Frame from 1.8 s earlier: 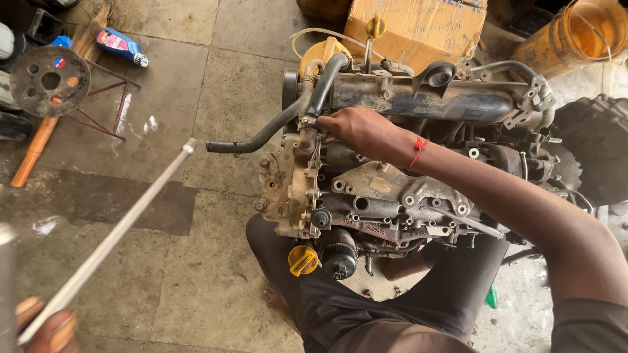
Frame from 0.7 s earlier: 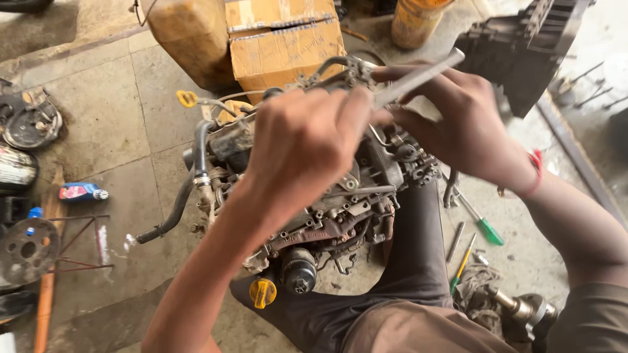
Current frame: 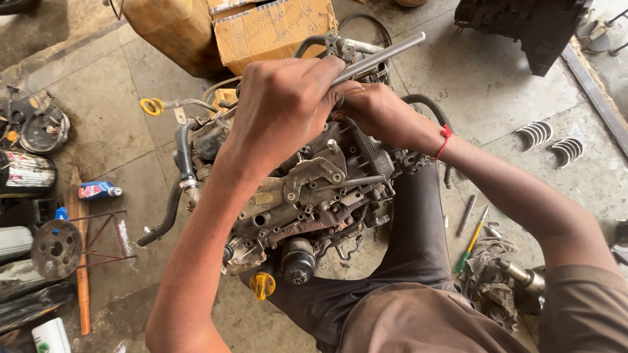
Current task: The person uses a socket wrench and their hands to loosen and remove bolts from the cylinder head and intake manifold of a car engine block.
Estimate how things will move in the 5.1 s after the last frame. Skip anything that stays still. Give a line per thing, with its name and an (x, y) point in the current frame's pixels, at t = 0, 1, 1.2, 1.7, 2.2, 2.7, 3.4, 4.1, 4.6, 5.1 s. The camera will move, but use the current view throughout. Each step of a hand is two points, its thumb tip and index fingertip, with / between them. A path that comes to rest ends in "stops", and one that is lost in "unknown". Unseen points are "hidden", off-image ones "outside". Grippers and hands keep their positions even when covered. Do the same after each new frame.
metal T-handle socket wrench: (351, 73) (344, 77) (336, 98) (343, 71) (351, 88) (362, 79) (355, 82) (336, 74) (312, 98) (416, 69)
left hand: (337, 82)/(332, 77) (366, 143)/(371, 43) (318, 73)/(327, 67) (388, 65)/(368, 69) (422, 84)/(398, 46) (447, 26)/(448, 63) (400, 60)/(389, 94) (380, 42)/(369, 72) (355, 47)/(358, 52) (435, 39)/(414, 69)
right hand: (339, 117)/(336, 107) (335, 124)/(331, 116) (330, 123)/(335, 111) (335, 123)/(333, 116) (347, 112)/(337, 107) (349, 120)/(353, 118) (346, 125)/(339, 120) (342, 118)/(342, 121) (351, 115)/(351, 113) (338, 119)/(322, 108)

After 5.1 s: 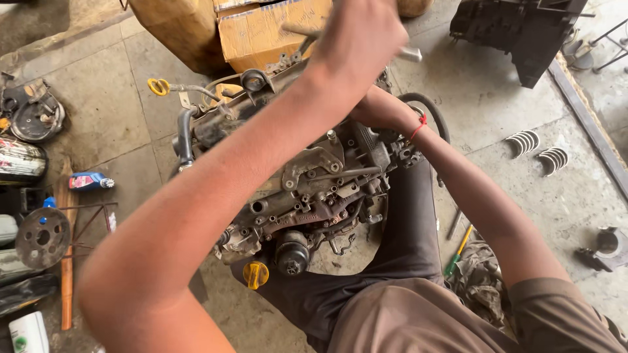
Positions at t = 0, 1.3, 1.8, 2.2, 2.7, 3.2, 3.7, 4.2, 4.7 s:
metal T-handle socket wrench: (412, 54) (299, 49) (293, 68) (295, 74) (322, 77) (303, 71) (277, 71) (279, 70) (294, 80)
left hand: (427, 19)/(409, 50) (269, 41)/(271, 35) (300, 48)/(292, 77) unknown
right hand: (339, 105)/(324, 94) (315, 105)/(321, 97) (316, 105)/(326, 96) (319, 100)/(329, 92) (320, 103)/(332, 93) (321, 100)/(330, 93) (323, 100)/(329, 92) (322, 102)/(332, 92) (319, 107)/(329, 97)

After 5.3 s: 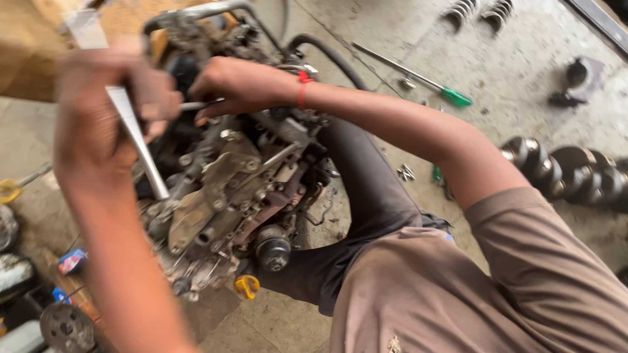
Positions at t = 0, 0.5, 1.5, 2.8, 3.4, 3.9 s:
metal T-handle socket wrench: (126, 110) (170, 111) (191, 67) (184, 21) (181, 42) (162, 74)
left hand: (170, 85)/(183, 117) (137, 62)/(166, 63) (134, 34)/(181, 59) (206, 53)/(171, 36) (203, 42)/(190, 29) (179, 100)/(131, 30)
right hand: (205, 122)/(210, 109) (236, 106)/(221, 94) (223, 103)/(199, 61) (256, 89)/(249, 86) (200, 75)/outside (203, 71)/(134, 61)

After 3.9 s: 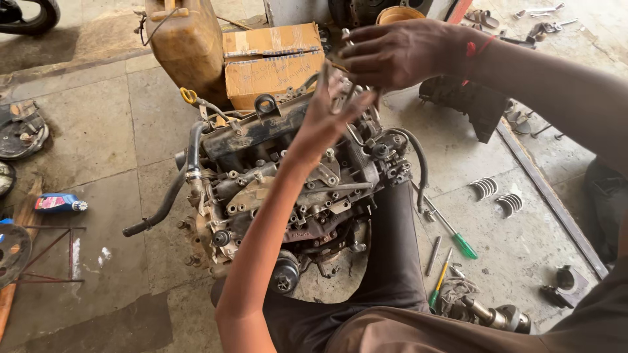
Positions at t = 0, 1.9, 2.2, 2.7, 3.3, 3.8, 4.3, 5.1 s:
metal T-handle socket wrench: (348, 83) (294, 89) (221, 141) (195, 157) (192, 162) (194, 169) (186, 155) (166, 145)
left hand: (369, 94)/(340, 58) (306, 119)/(307, 106) (236, 156)/(232, 145) (214, 170)/(215, 163) (214, 172)/(215, 166) (217, 176)/(218, 168) (205, 153)/(208, 146) (192, 145)/(201, 139)
right hand: (367, 96)/(341, 69) (299, 83)/(277, 74) (210, 139)/(180, 138) (184, 153)/(162, 153) (184, 158)/(153, 159) (192, 165)/(154, 167) (177, 151)/(141, 149) (206, 130)/(149, 158)

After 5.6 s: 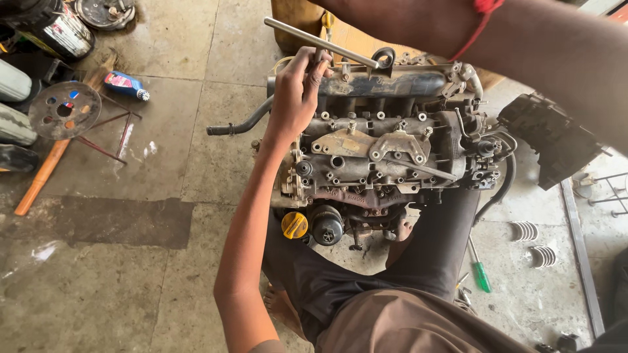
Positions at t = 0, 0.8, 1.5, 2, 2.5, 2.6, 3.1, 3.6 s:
metal T-handle socket wrench: (320, 46) (308, 49) (329, 45) (318, 36) (280, 53) (262, 86) (250, 22) (284, 75)
left hand: (323, 62)/(328, 63) (325, 60)/(332, 60) (327, 63)/(312, 32) (318, 48)/(309, 22) (325, 28)/(308, 30) (316, 27)/(301, 28) (303, 33)/(295, 33) (309, 31)/(317, 27)

